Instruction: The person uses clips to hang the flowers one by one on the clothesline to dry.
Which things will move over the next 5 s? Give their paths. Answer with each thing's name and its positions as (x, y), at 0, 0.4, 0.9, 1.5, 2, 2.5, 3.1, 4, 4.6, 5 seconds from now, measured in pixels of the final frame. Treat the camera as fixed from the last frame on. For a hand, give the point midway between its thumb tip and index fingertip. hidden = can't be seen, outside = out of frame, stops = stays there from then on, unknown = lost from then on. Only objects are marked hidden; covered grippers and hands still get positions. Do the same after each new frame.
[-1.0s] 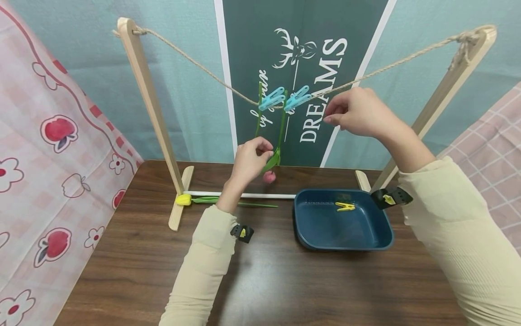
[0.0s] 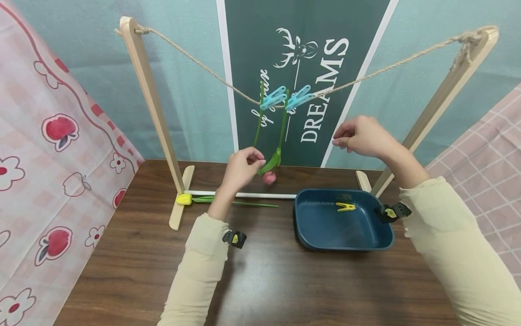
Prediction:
left hand: (268, 161) (262, 166) (255, 173) (248, 183) (245, 189) (244, 192) stops
right hand: (342, 141) (345, 156) (346, 178) (350, 195) (350, 200) (350, 204) (350, 208) (350, 208) (351, 205) (352, 202)

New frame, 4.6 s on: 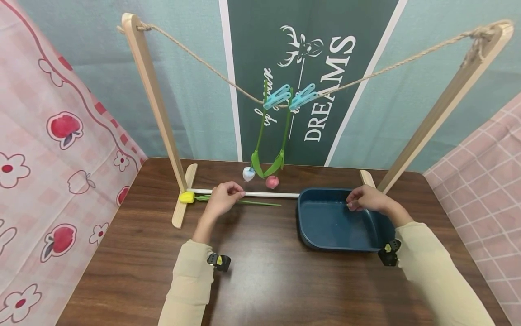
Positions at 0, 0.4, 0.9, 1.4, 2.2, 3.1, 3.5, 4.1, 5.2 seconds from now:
yellow clothespin: (348, 206) (349, 206) (347, 203) (343, 199) (331, 196) (313, 195) (304, 196) (294, 198) (288, 200)
left hand: (247, 194) (248, 194) (249, 194) (250, 195) (254, 196) (265, 200) (271, 202) (280, 205) (285, 210)
right hand: (355, 205) (357, 202) (356, 199) (352, 197) (344, 193) (326, 195) (318, 198) (307, 200) (302, 202)

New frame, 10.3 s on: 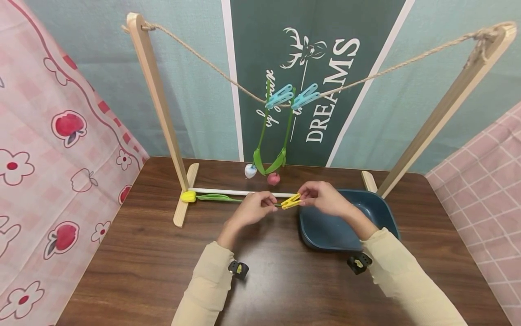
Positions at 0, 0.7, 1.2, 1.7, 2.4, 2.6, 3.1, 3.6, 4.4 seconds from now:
yellow clothespin: (291, 202) (302, 201) (306, 202) (308, 202) (309, 204) stops
yellow tulip with green stem: (221, 198) (221, 198) (221, 198) (221, 198) (222, 198) (221, 198) (219, 209) (217, 215) (217, 216)
left hand: (281, 208) (260, 205) (256, 203) (255, 203) (253, 202) (253, 202) (248, 206) (248, 211) (248, 211)
right hand: (305, 202) (317, 202) (322, 202) (323, 203) stops

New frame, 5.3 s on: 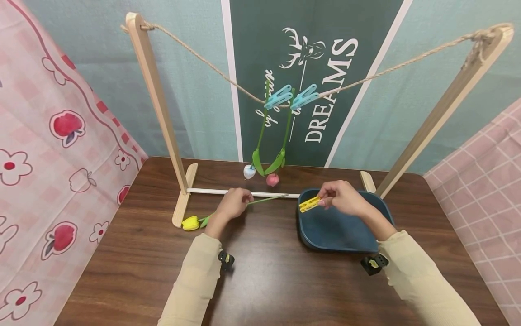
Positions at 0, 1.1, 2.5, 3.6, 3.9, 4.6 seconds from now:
yellow tulip with green stem: (221, 213) (237, 209) (256, 204) (267, 198) (270, 195) (279, 188)
left hand: (252, 204) (263, 191) (277, 186) (285, 176) (288, 173) (297, 165)

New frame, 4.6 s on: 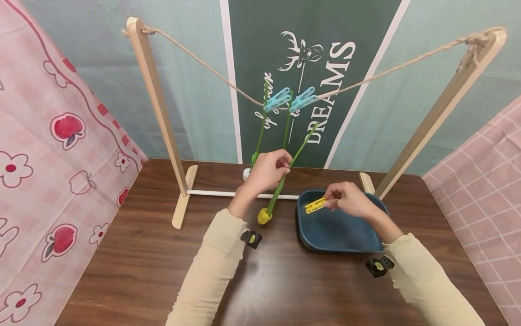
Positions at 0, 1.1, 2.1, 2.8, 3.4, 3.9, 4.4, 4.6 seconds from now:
yellow clothespin: (316, 206) (318, 206) (319, 207) (324, 197) (329, 180) (328, 170) (327, 156) (328, 150)
yellow tulip with green stem: (278, 189) (290, 175) (296, 168) (298, 164) stops
left hand: (296, 167) (306, 150) (309, 143) stops
right hand: (332, 205) (334, 206) (334, 206) (341, 196) (348, 179) (347, 169) (347, 155) (349, 149)

